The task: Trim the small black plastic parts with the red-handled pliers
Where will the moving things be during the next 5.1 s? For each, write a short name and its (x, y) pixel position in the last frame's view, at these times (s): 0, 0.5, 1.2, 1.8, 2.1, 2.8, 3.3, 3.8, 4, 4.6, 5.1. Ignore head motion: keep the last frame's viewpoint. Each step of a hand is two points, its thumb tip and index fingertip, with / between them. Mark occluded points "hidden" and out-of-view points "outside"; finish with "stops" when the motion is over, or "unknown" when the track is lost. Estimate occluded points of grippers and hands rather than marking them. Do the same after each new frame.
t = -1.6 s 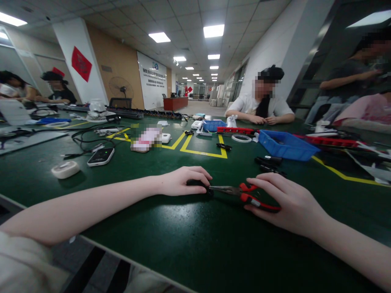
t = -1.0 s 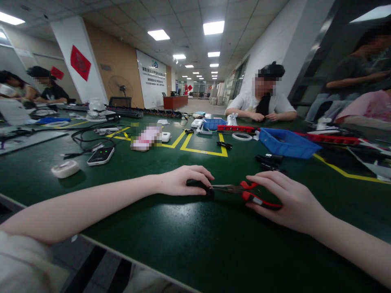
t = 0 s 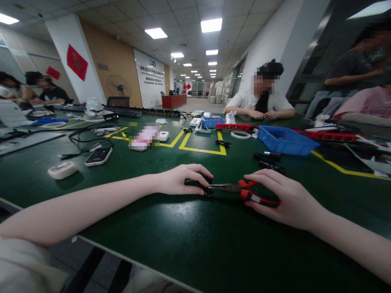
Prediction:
left hand: (202, 193)/(210, 191) (203, 192)/(213, 190) (203, 192)/(211, 189) (203, 193)/(206, 185) (203, 192)/(211, 178) (203, 191)/(209, 182) (203, 192)/(210, 184) (202, 192)/(212, 184) (203, 192)/(212, 185) (204, 193)/(210, 188) (203, 193)/(209, 188)

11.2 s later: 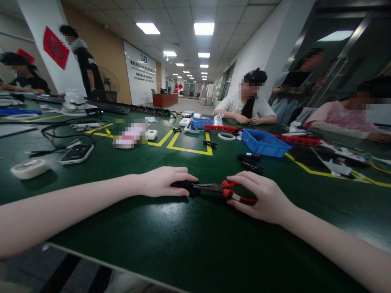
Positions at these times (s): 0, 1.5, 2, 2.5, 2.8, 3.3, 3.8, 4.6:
left hand: (188, 193)/(198, 181) (184, 186)/(196, 189) (186, 195)/(196, 191) (193, 199)/(192, 194) (193, 201)/(190, 193) (192, 198)/(191, 191) stops
right hand: (231, 197)/(227, 181) (230, 195)/(227, 177) (230, 196)/(225, 178) (231, 197)/(225, 178) (230, 197)/(226, 177) (230, 195)/(229, 165) (230, 195)/(227, 169) (229, 195)/(227, 177)

